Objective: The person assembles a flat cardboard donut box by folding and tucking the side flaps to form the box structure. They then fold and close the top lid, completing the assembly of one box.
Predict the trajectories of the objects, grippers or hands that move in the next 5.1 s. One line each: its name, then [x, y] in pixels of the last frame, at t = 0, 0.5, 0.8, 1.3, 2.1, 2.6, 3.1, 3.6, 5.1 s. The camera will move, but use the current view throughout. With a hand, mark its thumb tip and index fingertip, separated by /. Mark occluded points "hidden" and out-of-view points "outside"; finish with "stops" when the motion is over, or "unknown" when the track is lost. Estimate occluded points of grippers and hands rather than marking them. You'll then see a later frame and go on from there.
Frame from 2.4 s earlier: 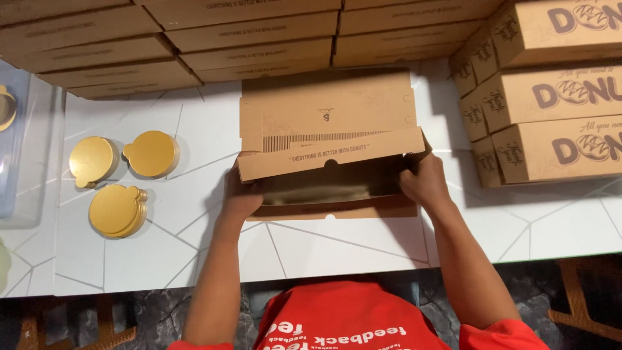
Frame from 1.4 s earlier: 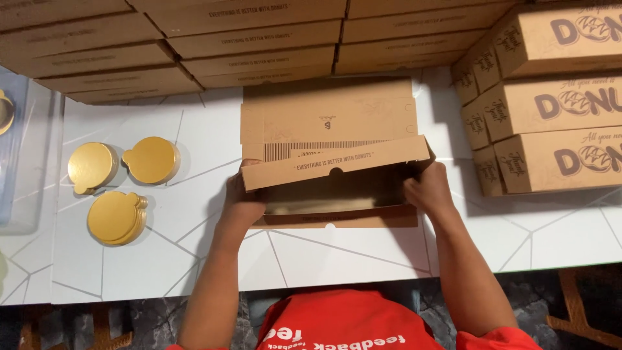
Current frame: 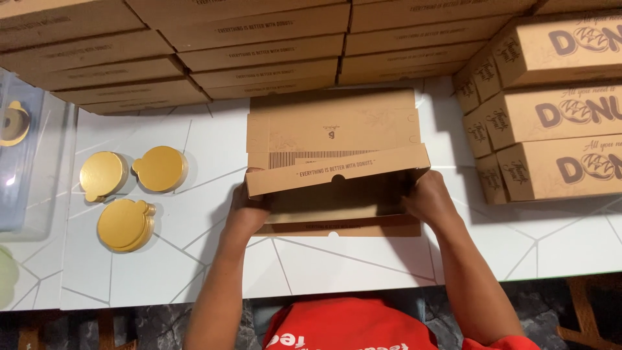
left hand: [277, 189]/[267, 178] [278, 189]/[264, 182] [274, 198]/[269, 182] [278, 198]/[267, 180] [276, 214]/[269, 174] [291, 231]/[269, 171] [290, 212]/[265, 167] [293, 215]/[267, 169] [247, 214]/[263, 171]
right hand: [412, 194]/[409, 194] [409, 193]/[404, 188] [405, 189]/[400, 185] [409, 191]/[400, 181] [405, 200]/[402, 151] [395, 219]/[401, 157] [382, 208]/[393, 165] [391, 210]/[395, 166] [421, 187]/[408, 159]

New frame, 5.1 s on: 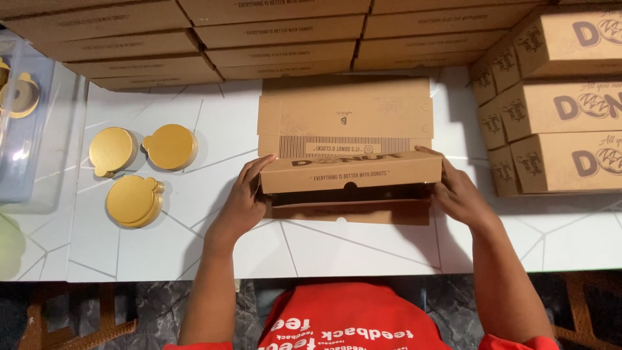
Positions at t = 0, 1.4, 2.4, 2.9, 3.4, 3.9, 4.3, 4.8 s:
left hand: [257, 195]/[275, 152] [270, 208]/[289, 176] [293, 221]/[291, 182] [337, 211]/[327, 159] [328, 214]/[321, 161] [322, 212]/[316, 161] [307, 218]/[298, 170] [301, 204]/[307, 163]
right hand: [433, 174]/[421, 146] [424, 202]/[422, 172] [412, 212]/[416, 181] [339, 208]/[342, 167] [363, 208]/[367, 164] [389, 203]/[394, 168] [401, 200]/[404, 165] [396, 195]/[405, 162]

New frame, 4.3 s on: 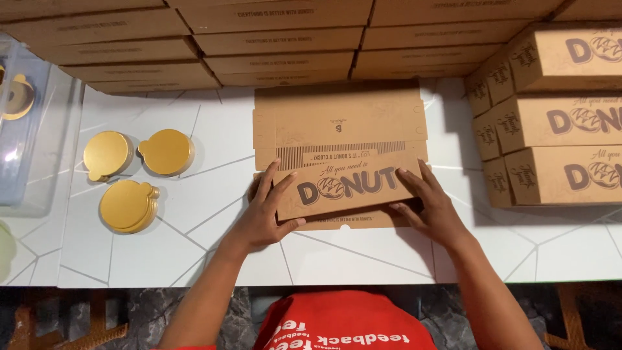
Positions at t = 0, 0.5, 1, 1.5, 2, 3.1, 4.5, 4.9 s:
left hand: [303, 223]/[294, 175] [297, 209]/[304, 168] [329, 201]/[328, 156] [322, 201]/[322, 155] [314, 194]/[325, 145] [322, 160]/[326, 152] [311, 205]/[290, 152] [292, 201]/[298, 171]
right hand: [396, 206]/[400, 172] [391, 201]/[401, 168] [355, 199]/[357, 159] [348, 201]/[347, 156] [343, 203]/[346, 153] [338, 150]/[336, 153] [404, 197]/[405, 153] [403, 196]/[397, 168]

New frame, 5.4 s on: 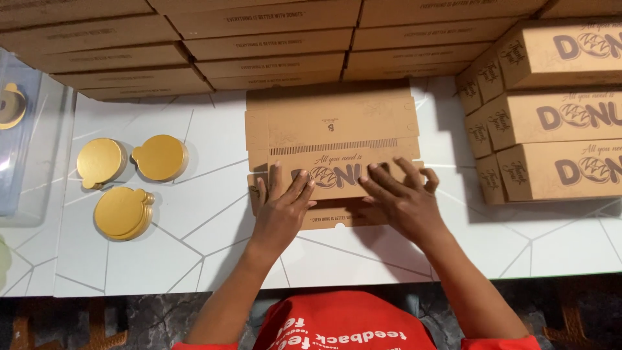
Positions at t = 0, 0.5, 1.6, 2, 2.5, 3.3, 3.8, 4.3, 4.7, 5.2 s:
folded cardboard donut box: [336, 175] [339, 177] [340, 176] [338, 176] [339, 176] [336, 174] [352, 181] [363, 177] [372, 174] [449, 151]
left hand: [315, 202]/[313, 184] [315, 201]/[315, 186] [294, 205]/[297, 198] [339, 200]/[342, 196] [286, 203]/[288, 201] [296, 194]/[290, 155] [304, 218]/[290, 163] [316, 222]/[298, 168] [322, 234]/[298, 171] [307, 228]/[295, 190]
right hand: [366, 198]/[365, 181] [358, 197]/[354, 187] [391, 197]/[389, 190] [343, 199]/[344, 198] [396, 193]/[401, 193] [377, 162]/[381, 142] [396, 204]/[436, 156] [386, 192]/[439, 179] [399, 184]/[457, 164] [484, 174]/[547, 158]

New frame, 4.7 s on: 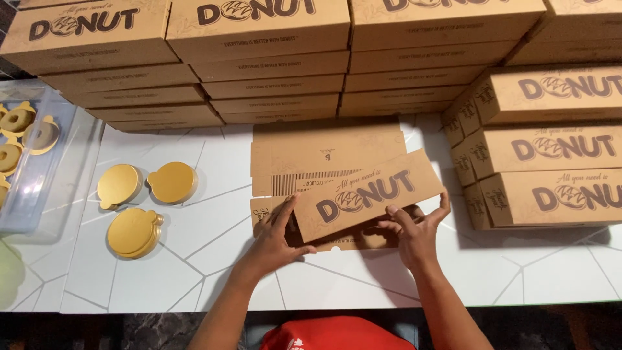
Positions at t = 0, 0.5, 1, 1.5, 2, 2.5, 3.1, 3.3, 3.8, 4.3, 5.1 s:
folded cardboard donut box: [365, 197] [436, 178] [456, 172] [366, 196] [360, 200] [358, 202] [396, 206] [492, 181] [588, 139] [576, 137] [586, 138]
left hand: [318, 254]/[297, 194] [305, 250]/[294, 213] [302, 250]/[295, 211] [312, 242]/[302, 189] [304, 242]/[303, 192] [303, 243]/[302, 193] [322, 263]/[310, 202] [305, 262]/[299, 212] [304, 257]/[291, 209] [299, 254]/[288, 209] [293, 268]/[283, 217]
right hand: [390, 207]/[445, 190] [468, 198]/[526, 184] [486, 194]/[549, 183] [398, 209]/[438, 199] [349, 225]/[354, 193] [398, 221]/[435, 184] [451, 214]/[487, 194] [555, 194]/[600, 182] outside outside [385, 257]/[388, 219]

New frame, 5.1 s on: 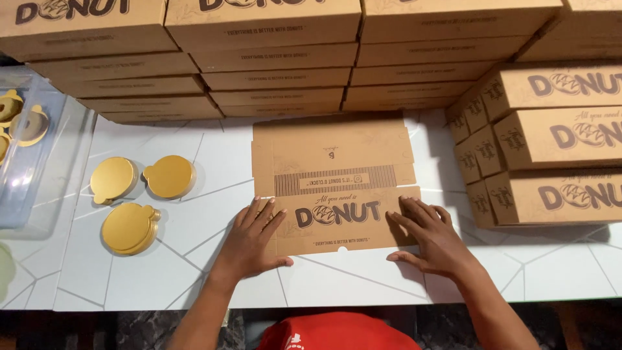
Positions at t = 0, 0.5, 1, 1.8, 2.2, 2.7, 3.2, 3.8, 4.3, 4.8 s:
flat cardboard donut box blank: [334, 180] [338, 188] [344, 186] [380, 195] [343, 218] [346, 225] [337, 228] [337, 224] [341, 216] [349, 214]
left hand: [294, 265]/[284, 214] [295, 266]/[292, 219] [286, 246]/[288, 235] [235, 179]/[227, 164] [264, 140]/[262, 120] [298, 165]/[299, 149] [293, 168]/[299, 155] [314, 182]/[326, 168] [314, 189]/[314, 170] [314, 186]/[316, 169]
right hand: [387, 255]/[390, 216] [394, 247]/[386, 222] [405, 227]/[406, 218] [490, 155]/[493, 144] [396, 134]/[394, 120] [381, 158]/[375, 146] [368, 172]/[364, 154] [354, 189]/[353, 166] [373, 185]/[375, 164] [370, 187]/[369, 167]

